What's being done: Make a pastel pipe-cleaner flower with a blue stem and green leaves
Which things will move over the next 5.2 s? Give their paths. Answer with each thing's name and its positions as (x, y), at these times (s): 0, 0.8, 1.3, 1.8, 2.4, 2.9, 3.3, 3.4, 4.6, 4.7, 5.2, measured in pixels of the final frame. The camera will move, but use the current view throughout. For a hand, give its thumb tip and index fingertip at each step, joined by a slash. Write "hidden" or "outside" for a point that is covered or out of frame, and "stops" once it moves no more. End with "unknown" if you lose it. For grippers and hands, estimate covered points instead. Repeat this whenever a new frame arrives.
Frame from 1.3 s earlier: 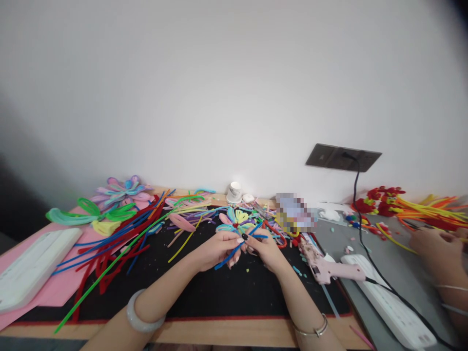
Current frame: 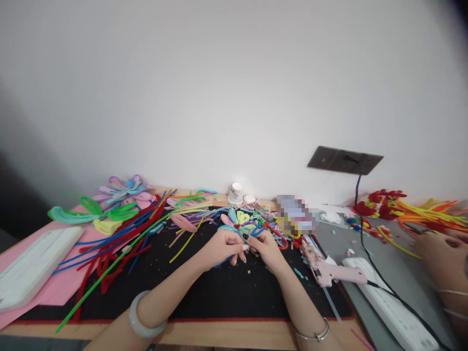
left hand: (249, 246)/(244, 255) (247, 239)/(245, 249) (244, 241)/(241, 255) (248, 239)/(246, 249) (244, 241)/(240, 254) stops

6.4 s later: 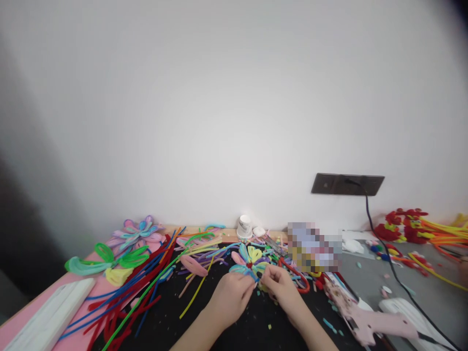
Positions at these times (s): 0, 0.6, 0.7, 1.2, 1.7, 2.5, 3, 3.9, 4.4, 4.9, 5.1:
blue twisted pipe-cleaner stem: (257, 282) (240, 312) (244, 312) (247, 267) (248, 268) (247, 256) (245, 256) (221, 298) stops
green pipe-cleaner leaf: (198, 237) (198, 237) (198, 237) (198, 237) (198, 237) (198, 237) (198, 237) (201, 235) (200, 223) (192, 210) (191, 209)
left hand: (253, 284)/(252, 297) (257, 280)/(255, 295) (258, 281)/(255, 294) (244, 271)/(243, 279) (242, 273)/(240, 279) (223, 248)/(222, 252) (215, 246)/(217, 238) (192, 231)/(195, 232) (189, 227)/(195, 221) (188, 208)/(185, 214) (186, 206)/(183, 208)
right hand: (259, 274)/(270, 285) (261, 271)/(268, 281) (260, 271)/(267, 281) (251, 265)/(259, 271) (257, 266)/(264, 278) (273, 256)/(278, 268) (275, 256)/(278, 269) (238, 300)/(245, 312) (240, 297)/(249, 307) stops

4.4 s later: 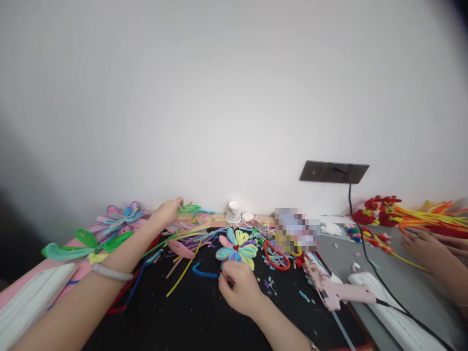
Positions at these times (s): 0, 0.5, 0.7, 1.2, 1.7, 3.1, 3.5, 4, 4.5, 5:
blue twisted pipe-cleaner stem: (205, 275) (204, 275) (203, 275) (203, 274) (205, 268) (208, 296) stops
green pipe-cleaner leaf: (189, 209) (179, 196) (177, 195) (178, 193) (195, 204) (206, 257) (204, 247) (183, 278) (181, 279) (199, 285)
light blue pipe-cleaner leaf: (205, 212) (205, 212) (205, 212) (205, 212) (205, 212) (213, 275) (211, 281) (206, 273) stops
pink hot glue gun: (333, 292) (333, 292) (333, 292) (333, 292) (333, 292) (333, 292) (333, 292) (333, 292) (333, 292) (324, 288)
left hand: (177, 212)/(183, 207) (175, 193)/(171, 200) (172, 192)/(169, 194) (179, 184)/(178, 184) (197, 208)/(197, 209) (205, 263)/(212, 269) (213, 249)/(212, 255) (196, 237)/(198, 249) (182, 245)/(188, 254) (200, 252)/(203, 260)
right hand: (224, 276)/(232, 284) (224, 276)/(231, 284) (224, 276)/(232, 284) (223, 276)/(232, 284) (224, 277)/(231, 284) (224, 272)/(219, 262) (226, 268)/(222, 261) (225, 270)/(218, 269) (310, 279)/(297, 262) (356, 296)/(328, 275)

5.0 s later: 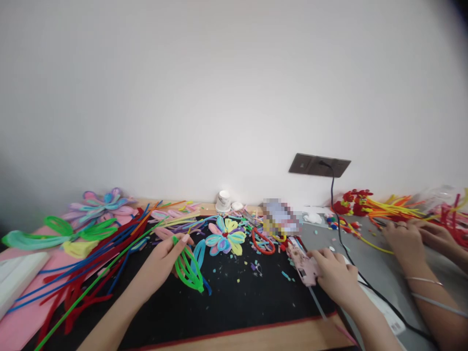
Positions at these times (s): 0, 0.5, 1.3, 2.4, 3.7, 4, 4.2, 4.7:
green pipe-cleaner leaf: (189, 269) (193, 271) (208, 276) (212, 273) (189, 238) stops
pink hot glue gun: (306, 267) (307, 266) (345, 242) (316, 236) hidden hidden (240, 245) (246, 244)
left hand: (190, 238)/(192, 246) (194, 241)/(197, 248) (212, 243)/(212, 254) (212, 243)/(215, 251) (188, 229)/(184, 245) (189, 229)/(185, 244) (188, 230)/(184, 245) (184, 230)/(181, 242)
right hand: (330, 273)/(308, 257) (328, 275)/(312, 259) (350, 260)/(345, 241) (315, 247)/(309, 227) unknown

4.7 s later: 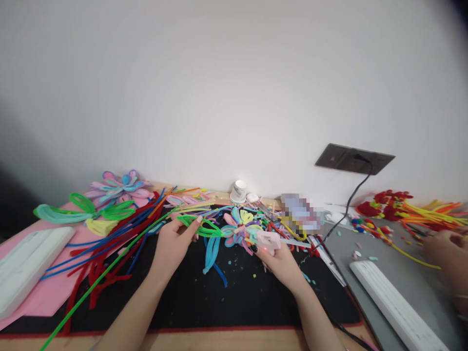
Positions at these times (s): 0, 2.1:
pink hot glue gun: (268, 241) (264, 251)
right hand: (256, 248)/(253, 247) (247, 258)/(241, 253)

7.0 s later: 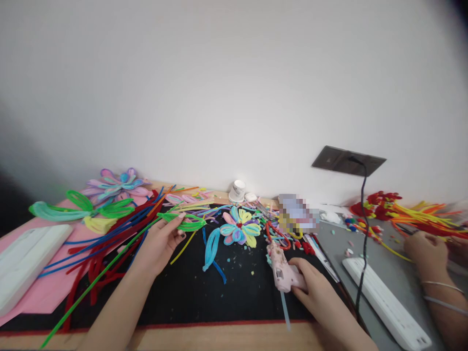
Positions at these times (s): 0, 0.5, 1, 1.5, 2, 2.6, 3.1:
blue twisted pipe-cleaner stem: (216, 264) (216, 264) (216, 264) (216, 264) (217, 276) (203, 221) (231, 232)
green pipe-cleaner leaf: (186, 223) (185, 222) (186, 223) (187, 223) (178, 219) (174, 217) (189, 222)
light blue pipe-cleaner leaf: (211, 249) (211, 249) (211, 249) (211, 249) (211, 249) (197, 236) (195, 243)
left hand: (185, 216)/(184, 216) (184, 215)/(183, 218) (185, 216)/(184, 217) (186, 216)/(185, 218) (176, 212)/(175, 213) (172, 211)/(171, 210) (188, 215)/(185, 218)
right hand: (299, 285)/(288, 267) (299, 283)/(286, 257) (219, 270)/(218, 264) (225, 266)/(220, 267) (204, 239)/(203, 233) (213, 199)/(215, 200) (237, 202)/(242, 200)

